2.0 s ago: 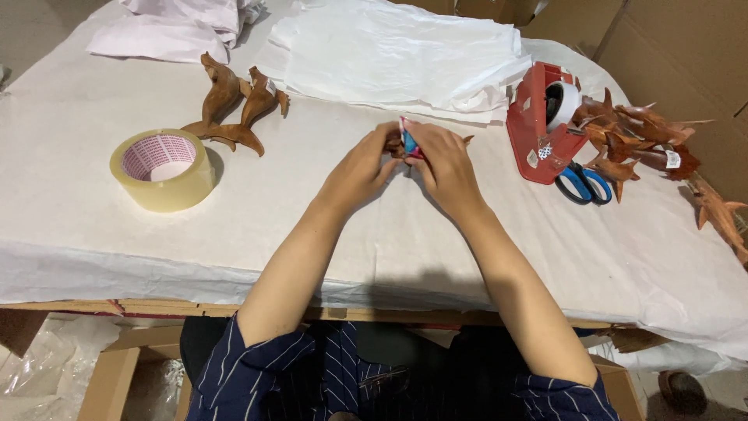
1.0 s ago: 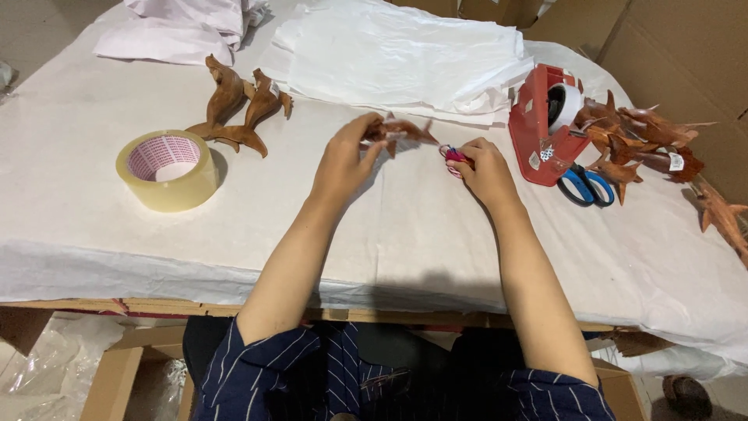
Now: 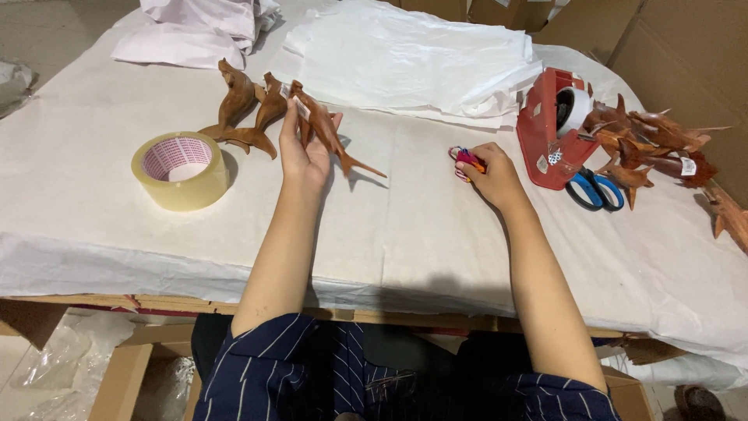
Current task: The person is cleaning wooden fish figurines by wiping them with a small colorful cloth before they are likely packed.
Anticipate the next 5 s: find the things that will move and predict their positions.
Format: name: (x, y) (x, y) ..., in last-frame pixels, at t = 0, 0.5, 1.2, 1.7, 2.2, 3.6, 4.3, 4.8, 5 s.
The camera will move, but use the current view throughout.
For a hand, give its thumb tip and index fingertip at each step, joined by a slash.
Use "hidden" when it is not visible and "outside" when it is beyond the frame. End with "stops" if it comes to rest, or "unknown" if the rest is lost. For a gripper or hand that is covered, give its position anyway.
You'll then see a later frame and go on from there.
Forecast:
wooden swordfish figurine: (323, 126) (313, 122) (199, 40) (199, 75) (213, 80) stops
small colorful cloth: (466, 161) (468, 162) (468, 162) (468, 163) (471, 160) outside outside (557, 176) (446, 156)
wooden hammerhead shark figurine: (732, 215) (732, 215) (732, 215) (732, 215) (732, 215) (747, 225) outside (463, 153) (418, 147)
left hand: (293, 99)/(302, 104) (283, 96)/(301, 97) (215, 66)/(197, 20) (205, 95)/(190, 93) (208, 80)/(199, 61) (406, 146)/(404, 150) (408, 151)/(402, 151) (418, 109)/(436, 133) (420, 119)/(442, 141)
right hand: (459, 167)/(465, 156) (460, 164)/(465, 163) (460, 165)/(463, 160) (460, 165)/(461, 157) (468, 157)/(465, 153) (735, 227)/outside outside (483, 144)/(475, 134) (423, 156)/(422, 124)

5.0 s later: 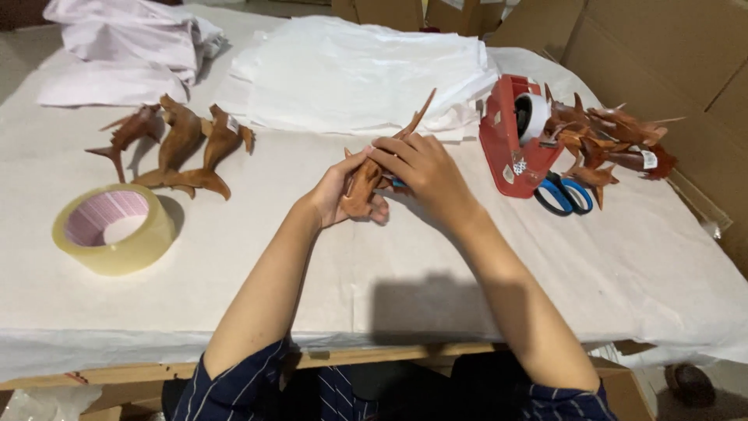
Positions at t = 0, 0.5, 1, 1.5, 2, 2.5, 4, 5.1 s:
small colorful cloth: (399, 182) (447, 152) (418, 162) (414, 168) (474, 137) (431, 148) (396, 178) (440, 163)
wooden hammerhead shark figurine: (369, 175) (385, 167) (389, 173) (383, 179) (394, 179) (401, 175) (397, 159) (407, 178)
left hand: (369, 145)/(396, 163) (385, 149)/(398, 170) (393, 160)/(401, 173) (397, 158)/(409, 153) (404, 164)/(410, 162) (399, 152)/(413, 156) (362, 140)/(406, 154) (399, 153)/(419, 159)
right hand: (375, 185)/(368, 153) (429, 161)/(448, 131) (416, 165)/(415, 154) (410, 168)/(402, 158) (477, 138)/(471, 127) (436, 156)/(430, 141) (390, 186)/(381, 186) (441, 152)/(437, 144)

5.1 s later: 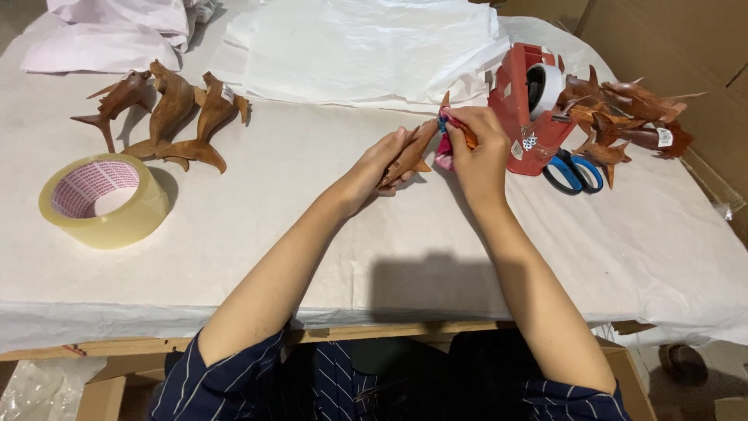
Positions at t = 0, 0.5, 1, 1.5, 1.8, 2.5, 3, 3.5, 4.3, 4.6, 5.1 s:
small colorful cloth: (448, 136) (399, 154) (401, 148) (381, 175) (409, 142) (412, 132) (392, 143) (413, 135) (460, 128) (410, 127) (443, 118)
wooden hammerhead shark figurine: (414, 149) (403, 119) (385, 116) (362, 107) (377, 105) (370, 108) (382, 106) (395, 124) (409, 143) (391, 131) (403, 147)
left hand: (405, 123)/(426, 132) (391, 110)/(404, 108) (356, 107)/(402, 109) (333, 98)/(380, 94) (365, 99)/(382, 93) (350, 92)/(381, 100) (368, 102)/(390, 109) (388, 114)/(405, 119) (399, 126)/(414, 146) (379, 113)/(393, 135) (398, 129)/(408, 146)
right hand: (449, 124)/(446, 115) (390, 158)/(381, 157) (396, 150)/(384, 147) (376, 179)/(367, 180) (410, 145)/(399, 140) (416, 139)/(405, 137) (384, 159)/(379, 153) (409, 144)/(404, 129) (456, 117)/(457, 98) (409, 142)/(395, 129) (437, 130)/(425, 116)

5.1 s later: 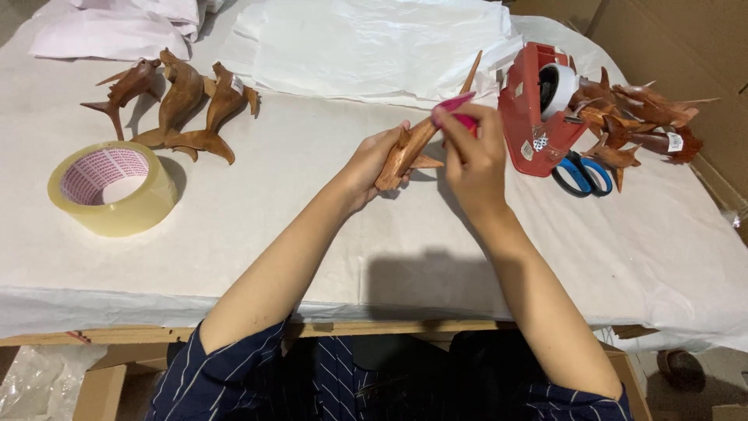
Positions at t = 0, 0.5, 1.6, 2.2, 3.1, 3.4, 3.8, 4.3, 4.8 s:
small colorful cloth: (455, 115) (414, 134) (401, 147) (403, 155) (396, 158) (387, 168) (400, 155) (405, 159) (448, 137)
wooden hammerhead shark figurine: (413, 143) (401, 124) (390, 114) (387, 116) (382, 111) (372, 114) (382, 105) (374, 102) (381, 100)
left hand: (409, 124)/(417, 142) (390, 106)/(411, 122) (361, 88)/(409, 112) (365, 95)/(409, 109) (356, 93)/(408, 108) (349, 89)/(398, 106) (365, 96)/(405, 102) (356, 92)/(401, 97) (366, 96)/(396, 89)
right hand: (448, 126)/(436, 112) (412, 148)/(396, 140) (400, 159)/(384, 158) (392, 158)/(387, 140) (388, 163)/(377, 157) (377, 175)/(372, 163) (393, 156)/(387, 148) (397, 153)/(391, 142) (450, 132)/(450, 119)

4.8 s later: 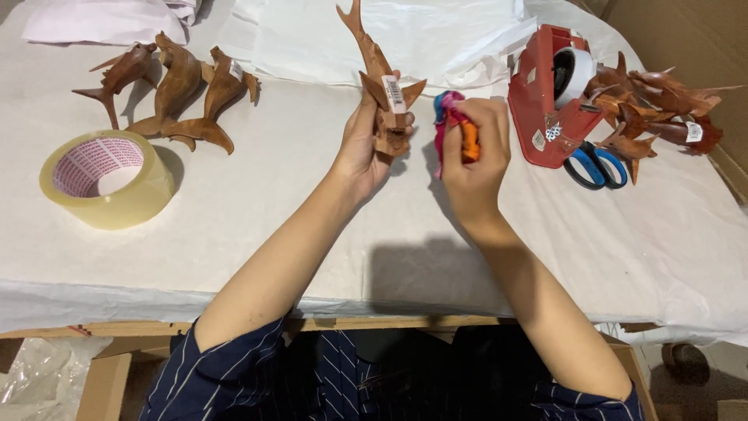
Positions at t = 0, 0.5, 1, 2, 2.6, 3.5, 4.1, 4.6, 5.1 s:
small colorful cloth: (453, 126) (434, 131) (435, 133) (402, 136) (406, 143) (395, 102) (417, 117) (445, 140) (453, 139)
wooden hammerhead shark figurine: (383, 87) (391, 100) (380, 93) (402, 86) (396, 88) (396, 81) (404, 87) (416, 105) (432, 112)
left hand: (368, 83)/(399, 76) (377, 83)/(406, 74) (385, 89)/(386, 80) (388, 91)/(397, 80) (386, 91)/(401, 91) (389, 99)/(409, 96) (400, 103)/(412, 89) (417, 118)/(411, 81) (437, 134)/(434, 86)
right hand: (456, 122)/(456, 107) (447, 141)/(431, 119) (428, 133)/(424, 116) (392, 152)/(388, 131) (408, 138)/(408, 136) (395, 153)/(388, 115) (401, 148)/(412, 93) (431, 122)/(440, 110) (449, 114)/(448, 124)

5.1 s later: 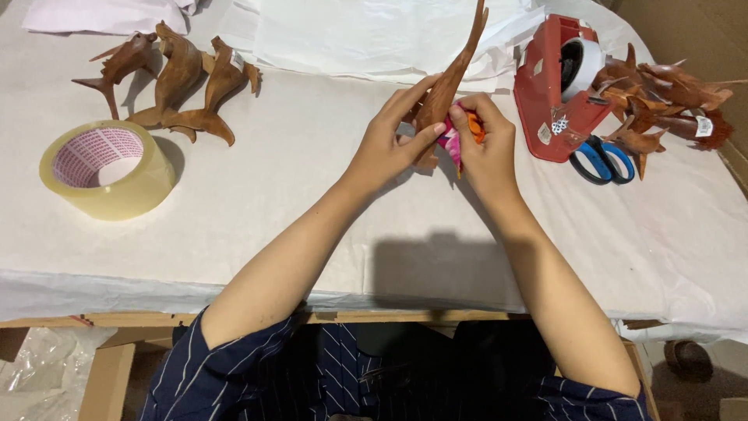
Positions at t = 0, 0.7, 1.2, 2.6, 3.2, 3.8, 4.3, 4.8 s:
small colorful cloth: (458, 132) (487, 111) (451, 129) (437, 158) (445, 138) (510, 108) (450, 105) (456, 105)
wooden hammerhead shark figurine: (437, 104) (370, 84) (417, 141) (409, 135) (430, 108) (424, 102) (428, 115) (438, 131)
left hand: (442, 127)/(439, 77) (376, 73)/(378, 64) (419, 111)/(432, 111) (426, 95)/(439, 107) (452, 119)/(436, 108) (439, 116)/(429, 120) (427, 108)/(426, 136) (451, 139)/(453, 138)
right hand: (454, 107)/(453, 117) (508, 88)/(491, 99) (457, 103)/(443, 107) (410, 163)/(421, 143) (438, 120)/(440, 134) (522, 88)/(524, 95) (451, 119)/(450, 79) (464, 107)/(457, 86)

